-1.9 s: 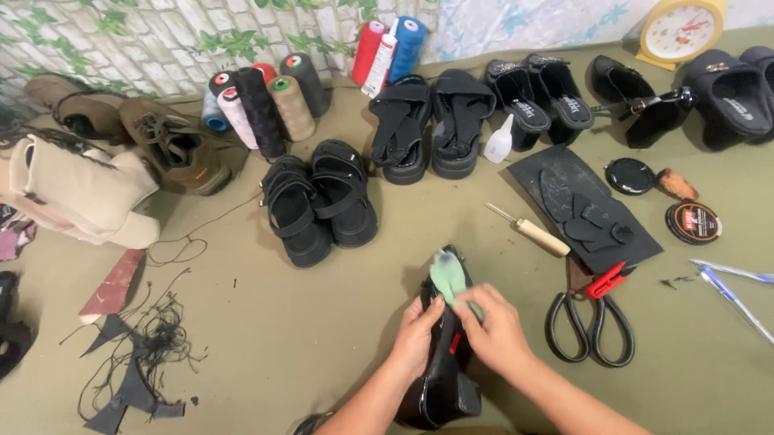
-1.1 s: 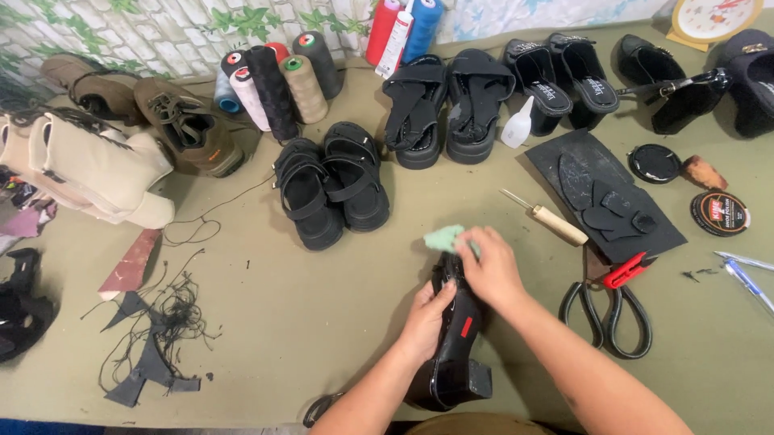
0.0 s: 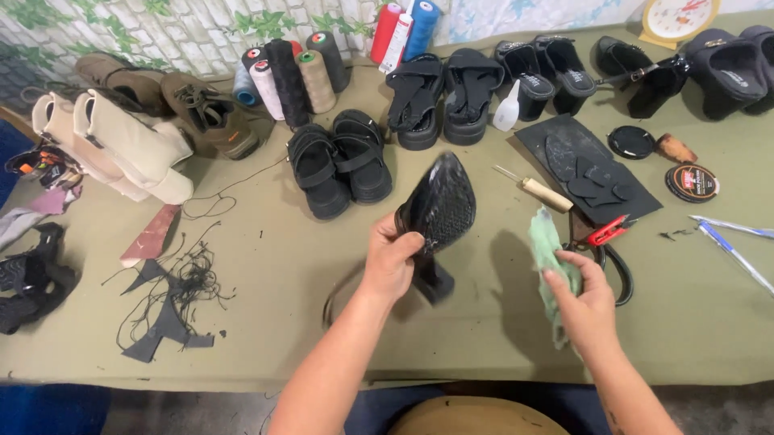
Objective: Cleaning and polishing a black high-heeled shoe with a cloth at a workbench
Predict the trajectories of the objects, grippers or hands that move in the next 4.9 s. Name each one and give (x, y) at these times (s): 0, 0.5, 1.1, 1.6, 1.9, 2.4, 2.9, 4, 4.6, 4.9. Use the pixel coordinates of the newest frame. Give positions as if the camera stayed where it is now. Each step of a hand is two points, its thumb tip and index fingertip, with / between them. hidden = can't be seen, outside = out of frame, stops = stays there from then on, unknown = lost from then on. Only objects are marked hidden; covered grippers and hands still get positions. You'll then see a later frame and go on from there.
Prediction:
glossy black high-heeled shoe: (435, 224) (480, 344) (466, 337) (460, 308) (459, 308) (441, 250) (451, 250) (459, 242) (451, 241) (436, 251)
light green cloth: (550, 263) (523, 273) (502, 275) (452, 370) (452, 349) (444, 257) (430, 257) (409, 263) (412, 272) (451, 255)
left hand: (429, 235)/(421, 232) (464, 381)/(474, 358) (427, 296)/(404, 270) (426, 298)/(433, 252) (421, 285)/(430, 275) (419, 285)/(401, 261) (431, 294)/(401, 264) (425, 297)/(399, 259) (426, 293)/(400, 256) (423, 290)/(398, 259)
right hand: (547, 275)/(556, 257) (524, 321)/(526, 288) (513, 267)/(526, 264) (451, 386)/(451, 359) (468, 363)/(451, 336) (451, 273)/(445, 247) (448, 272)/(440, 266) (428, 289)/(427, 294) (433, 295)/(434, 297) (466, 258)/(455, 250)

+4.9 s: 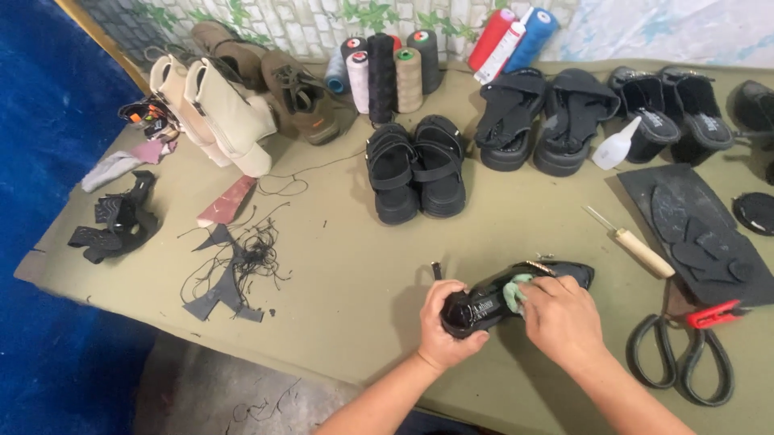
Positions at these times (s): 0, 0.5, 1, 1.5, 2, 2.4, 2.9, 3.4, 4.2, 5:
glossy black high-heeled shoe: (508, 292) (511, 291) (511, 298) (515, 284) (522, 286) (526, 283) (526, 293) (522, 289) (526, 280) (530, 278)
light green cloth: (515, 292) (510, 294) (510, 272) (508, 277) (512, 271) (503, 282) (524, 282) (517, 278) (509, 289) (486, 293)
left hand: (486, 332)/(462, 289) (488, 329)/(462, 289) (519, 348)/(476, 300) (519, 342)/(475, 298) (519, 338)/(488, 302) (517, 341)/(485, 302) (525, 347)/(494, 309) (515, 339)/(483, 303) (513, 347)/(475, 291) (515, 349)/(471, 288)
right hand: (532, 301)/(521, 288) (510, 307)/(515, 299) (525, 281)/(520, 281) (513, 294)/(507, 285) (526, 278)/(520, 271) (506, 302)/(504, 292) (534, 303)/(530, 298) (525, 300)/(519, 291) (512, 314)/(501, 300) (503, 329)/(504, 329)

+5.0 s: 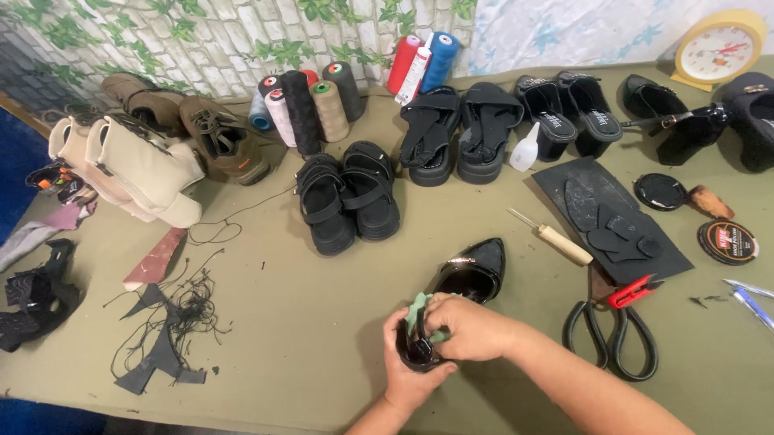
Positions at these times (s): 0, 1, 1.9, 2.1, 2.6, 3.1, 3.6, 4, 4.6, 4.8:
glossy black high-heeled shoe: (457, 292) (427, 288) (435, 301) (425, 307) (428, 304) (416, 325) (445, 331) (450, 328) (449, 331) (455, 326)
light green cloth: (420, 314) (576, 290) (500, 258) (478, 278) (482, 252) (459, 280) (480, 283) (471, 275) (465, 277) (485, 267)
left hand: (450, 367)/(406, 311) (376, 302)/(381, 299) (387, 306)/(390, 303) (386, 307)/(390, 302) (382, 306)/(392, 310) (387, 316)/(392, 309) (437, 362)/(423, 329) (446, 371)/(427, 329) (457, 381)/(431, 330) (459, 382)/(432, 331)
right hand: (441, 347)/(441, 348) (583, 278)/(564, 275) (507, 254)/(497, 240) (469, 297)/(464, 271) (492, 245)/(494, 228) (446, 299)/(444, 274) (483, 288)/(478, 261) (470, 272)/(474, 247) (484, 295)/(473, 267) (498, 277)/(497, 252)

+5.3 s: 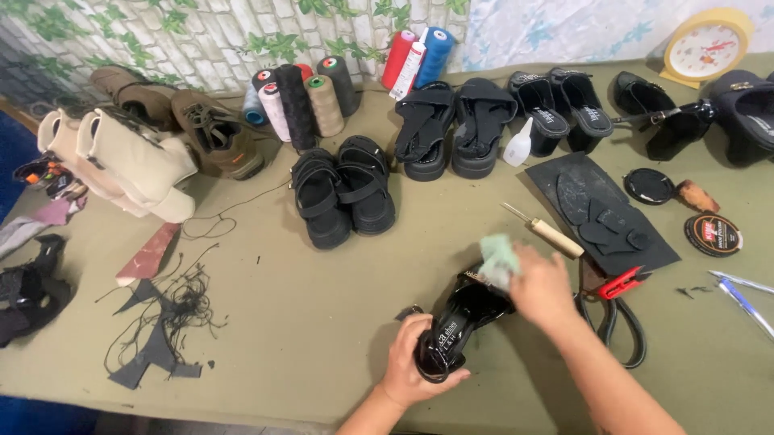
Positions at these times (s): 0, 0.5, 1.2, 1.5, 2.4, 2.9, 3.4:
glossy black high-heeled shoe: (462, 317) (465, 310) (471, 332) (472, 311) (475, 292) (472, 293) (467, 300)
light green cloth: (497, 260) (560, 250) (459, 252) (467, 239) (511, 211) (481, 209) (475, 230)
left hand: (467, 376)/(433, 324) (460, 368)/(430, 321) (452, 361)/(476, 338) (451, 361)/(475, 340) (458, 361)/(475, 340) (468, 359)/(474, 342) (464, 363)/(473, 340)
right hand: (513, 278)/(508, 244) (582, 255)/(588, 221) (450, 287)/(439, 277) (473, 257)/(456, 252) (509, 216)/(505, 204) (473, 223)/(464, 208) (474, 253)/(458, 235)

